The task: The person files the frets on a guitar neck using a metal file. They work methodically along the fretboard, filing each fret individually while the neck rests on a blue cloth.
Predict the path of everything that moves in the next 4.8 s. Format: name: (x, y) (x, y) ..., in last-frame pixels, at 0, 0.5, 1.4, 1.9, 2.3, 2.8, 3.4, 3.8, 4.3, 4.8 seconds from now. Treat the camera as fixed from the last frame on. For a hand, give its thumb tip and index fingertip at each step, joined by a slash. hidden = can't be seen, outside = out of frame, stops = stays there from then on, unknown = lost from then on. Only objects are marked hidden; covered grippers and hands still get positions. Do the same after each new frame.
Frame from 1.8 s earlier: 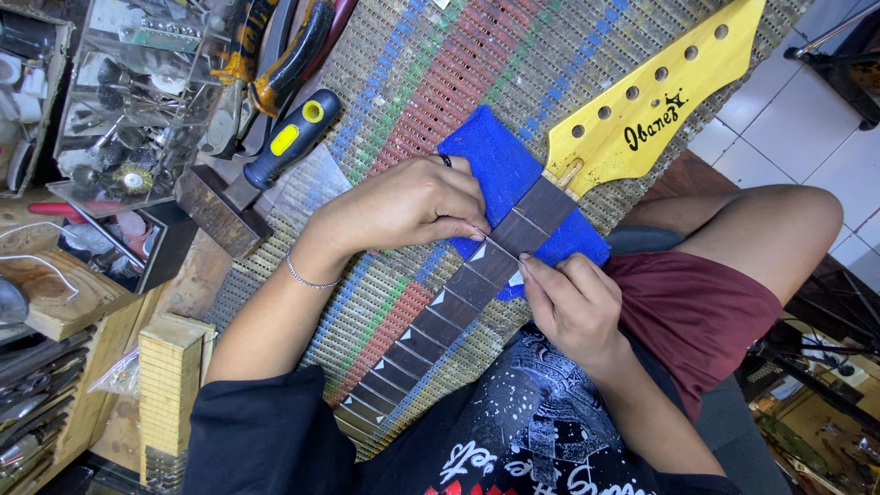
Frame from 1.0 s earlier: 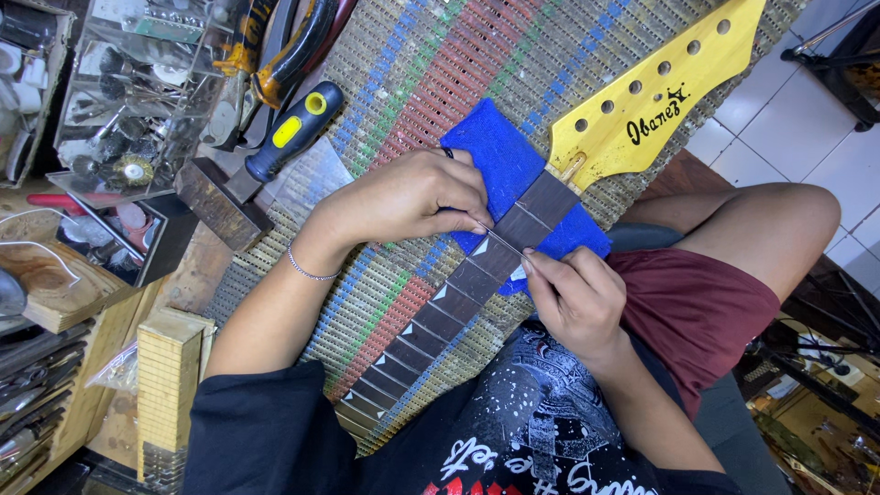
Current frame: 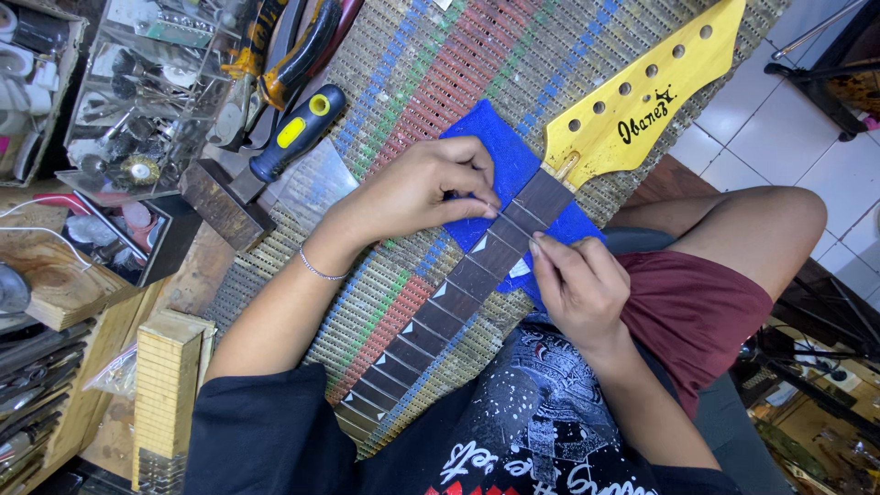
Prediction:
thin flat metal file: (517, 227) (535, 218) (527, 211) stops
left hand: (495, 215)/(495, 210) (494, 199)/(507, 184) (504, 193)/(507, 188) (502, 192)/(502, 193) stops
right hand: (536, 243)/(534, 240) (552, 239)/(551, 237) (548, 231)/(549, 224) (547, 231)/(542, 224) (545, 232)/(542, 226) (544, 233)/(541, 228) (545, 234)/(544, 228) (543, 233)/(541, 230) (547, 231)/(546, 223) (541, 230)/(538, 225)

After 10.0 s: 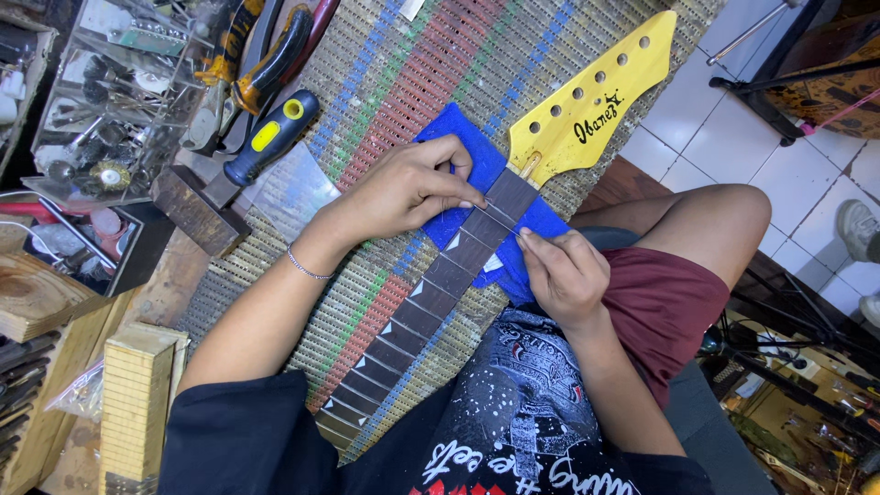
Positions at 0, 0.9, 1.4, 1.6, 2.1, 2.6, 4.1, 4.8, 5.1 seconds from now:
thin flat metal file: (499, 223) (508, 222) (537, 225) (540, 214) (499, 234) (521, 240) (496, 240) stops
left hand: (472, 199)/(477, 206) (475, 199)/(482, 205) (491, 228)/(483, 115) (500, 265)/(504, 177) (529, 266)/(508, 264) (492, 210)/(505, 176) (473, 257)/(482, 217) stops
right hand: (521, 235)/(520, 235) (526, 238)/(524, 235) (555, 246)/(558, 235) (576, 252)/(580, 235) (542, 272)/(525, 248) (551, 260)/(536, 243) (536, 259)/(511, 242) (537, 265)/(518, 237) (538, 266)/(515, 237)

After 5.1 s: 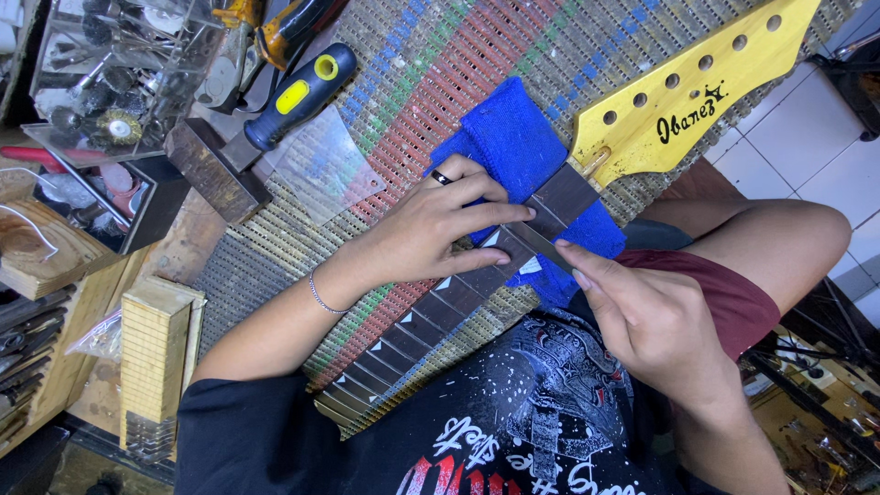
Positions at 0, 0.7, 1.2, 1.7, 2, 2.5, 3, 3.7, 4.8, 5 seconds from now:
thin flat metal file: (542, 246) (565, 281) (537, 246) (537, 246) (546, 255) (539, 247) (536, 244) (582, 282) (531, 238) (534, 245)
left hand: (512, 260)/(529, 214) (513, 261)/(527, 217) (509, 261)/(513, 219) (511, 261)/(515, 219) (511, 261)/(513, 222) (510, 262)/(516, 219) (508, 261)/(514, 218) (508, 262)/(513, 223) (509, 210)/(497, 209) (509, 210)/(496, 213)
right hand: (587, 282)/(566, 246) (616, 324)/(585, 289) (593, 283)/(566, 251) (589, 281)/(562, 248) (607, 304)/(568, 263) (591, 283)/(568, 252) (587, 275)/(562, 247) (630, 329)/(605, 289) (555, 256)/(534, 232) (564, 259)/(544, 236)

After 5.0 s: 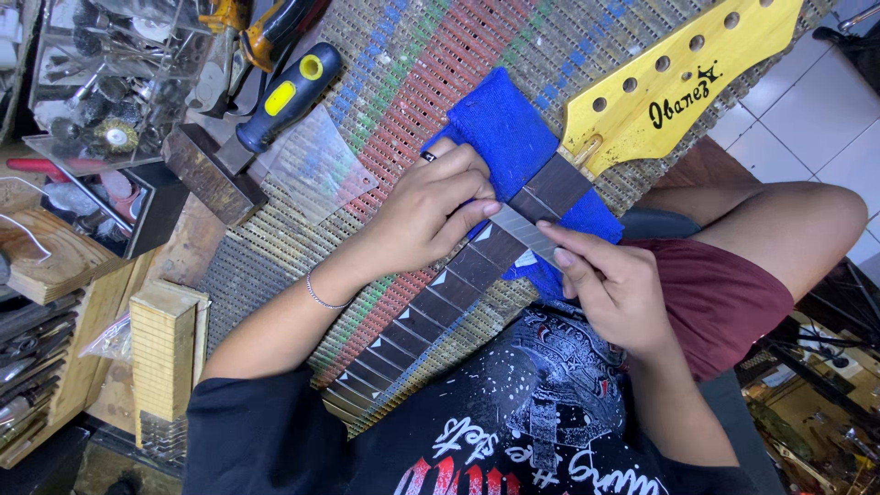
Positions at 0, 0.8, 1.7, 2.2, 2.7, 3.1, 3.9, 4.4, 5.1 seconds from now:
thin flat metal file: (529, 235) (527, 222) (527, 236) (522, 233) (533, 251) (528, 268) (498, 254) (517, 255) (518, 240)
left hand: (501, 201)/(489, 204) (499, 192)/(484, 196) (500, 212)/(498, 196) (497, 234)/(500, 197) (503, 235)/(494, 228) (510, 259)/(500, 249) (470, 231)/(462, 228) (491, 240)/(493, 227) (494, 255)/(494, 217)
right hand: (561, 249)/(539, 226) (557, 248)/(538, 217) (550, 263)/(538, 234) (548, 267)/(538, 244) (555, 295)/(561, 255) (543, 301)/(549, 281) (514, 288)/(524, 266) (552, 317)/(530, 279) (561, 274)/(529, 256)

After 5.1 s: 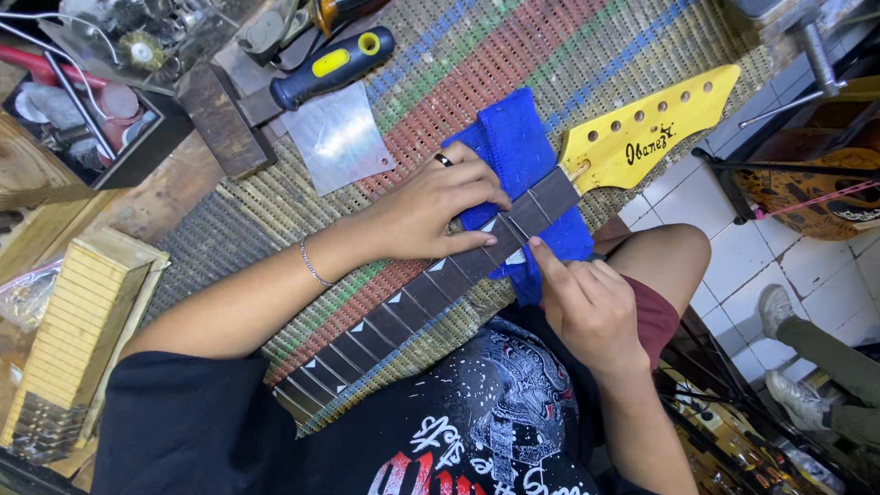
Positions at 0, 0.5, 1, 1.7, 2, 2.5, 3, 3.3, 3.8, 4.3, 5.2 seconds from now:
thin flat metal file: (520, 230) (518, 230) (512, 230) (515, 237) (516, 241) (544, 275) (578, 291) (583, 267) (525, 240) (531, 236) (511, 220)
left hand: (495, 243)/(499, 208) (499, 241)/(500, 211) (499, 242)/(500, 211) (495, 245)/(500, 217) (495, 242)/(500, 216) (491, 245)/(497, 218) (562, 283)/(557, 275) (561, 247)/(556, 245) (512, 216)/(505, 221) (509, 207)/(509, 209) (502, 195)/(500, 196)
right hand: (552, 264)/(529, 244) (553, 264)/(531, 243) (544, 269)/(522, 244) (552, 280)/(528, 243) (559, 291)/(533, 254) (577, 317)/(556, 283) (594, 329)/(625, 289) outside (706, 287)/(731, 259) (543, 262)/(548, 240) (524, 238)/(523, 237)

